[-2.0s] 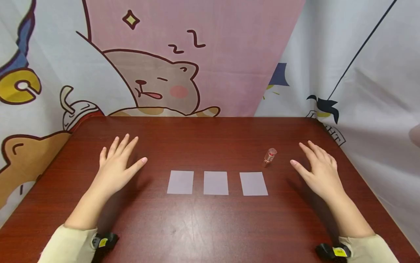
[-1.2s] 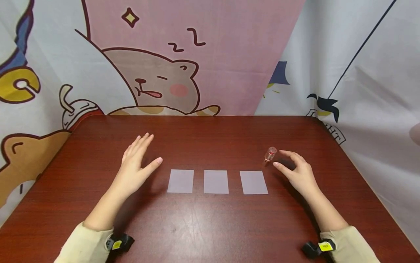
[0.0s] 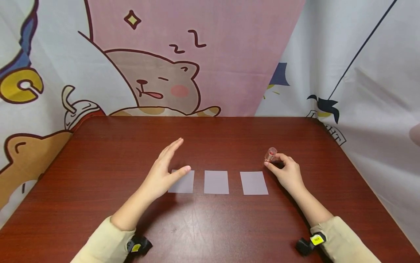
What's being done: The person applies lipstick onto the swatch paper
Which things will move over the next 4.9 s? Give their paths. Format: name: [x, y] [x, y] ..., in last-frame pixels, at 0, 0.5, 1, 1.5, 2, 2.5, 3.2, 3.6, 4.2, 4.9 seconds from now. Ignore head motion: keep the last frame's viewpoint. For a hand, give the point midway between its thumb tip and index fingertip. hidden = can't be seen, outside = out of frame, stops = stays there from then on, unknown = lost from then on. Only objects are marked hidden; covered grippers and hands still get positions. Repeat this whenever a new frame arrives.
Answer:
red lipstick in gold tube: [269, 158] [269, 157] [266, 158] [260, 159] [258, 161] [253, 167] [249, 175] [246, 177] stops
clear lipstick cap: [271, 154] [271, 153] [268, 153] [261, 153] [257, 156] [251, 161] [245, 167] [240, 170] [236, 172] [234, 171]
left hand: [191, 154] [200, 154] [204, 153] [206, 150] [213, 148] [223, 146] [236, 159] [241, 167] [242, 172] [239, 171]
right hand: [274, 161] [274, 161] [271, 162] [264, 164] [262, 167] [258, 172] [254, 178] [251, 180] stops

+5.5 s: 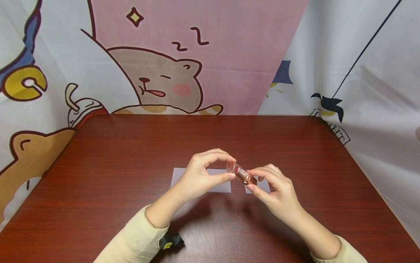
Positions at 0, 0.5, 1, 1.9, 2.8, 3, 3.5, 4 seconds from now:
clear lipstick cap: [236, 169] [215, 150] [203, 142] [187, 137] [175, 140] [173, 143] [172, 148] [170, 151]
left hand: [240, 170] [215, 149] [203, 141] [189, 136] [179, 139] [178, 141] [177, 145] [175, 148]
right hand: [252, 180] [252, 178] [256, 176] stops

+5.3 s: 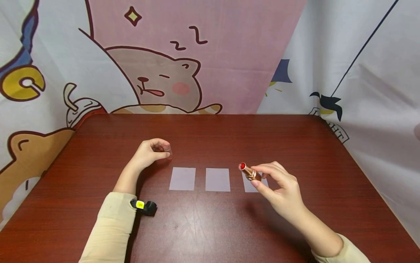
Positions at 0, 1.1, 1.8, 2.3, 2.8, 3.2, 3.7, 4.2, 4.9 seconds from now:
red lipstick in gold tube: hidden hidden [250, 173] [249, 174] [247, 176] [244, 178] stops
left hand: [173, 150] [182, 135] [205, 146] [223, 159] [238, 171] [244, 176] stops

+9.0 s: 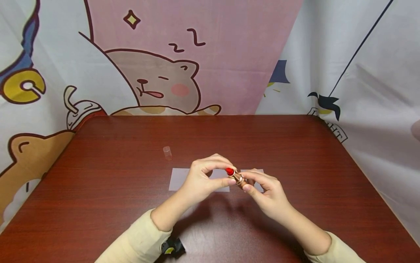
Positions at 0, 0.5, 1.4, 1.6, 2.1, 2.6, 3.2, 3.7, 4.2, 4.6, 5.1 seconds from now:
red lipstick in gold tube: [238, 178] [239, 176] [237, 165] [235, 162] [226, 159] [214, 162] [205, 167] [199, 168] [196, 171] [195, 170] [193, 172]
left hand: [240, 178] [238, 173] [202, 167] [195, 167] [184, 171] [180, 175] [181, 178] stops
right hand: [245, 183] [247, 179] [247, 170] [246, 167] [237, 164] [226, 166] [215, 170] [209, 171] [204, 172] [203, 171] [201, 173]

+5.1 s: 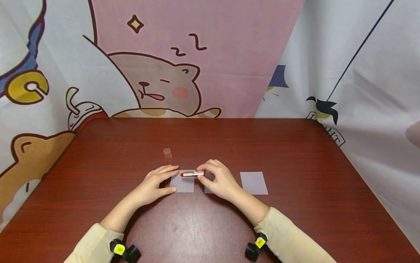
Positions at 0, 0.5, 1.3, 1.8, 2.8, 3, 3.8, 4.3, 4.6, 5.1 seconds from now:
red lipstick in gold tube: [193, 174] [192, 175] [192, 176] [192, 176] [196, 180] [197, 180] [202, 173] [207, 171] [211, 170] [222, 169]
right hand: [201, 175] [200, 176] [199, 176] [199, 175] [204, 180] [204, 180] [210, 174] [216, 173] [220, 172] [232, 172]

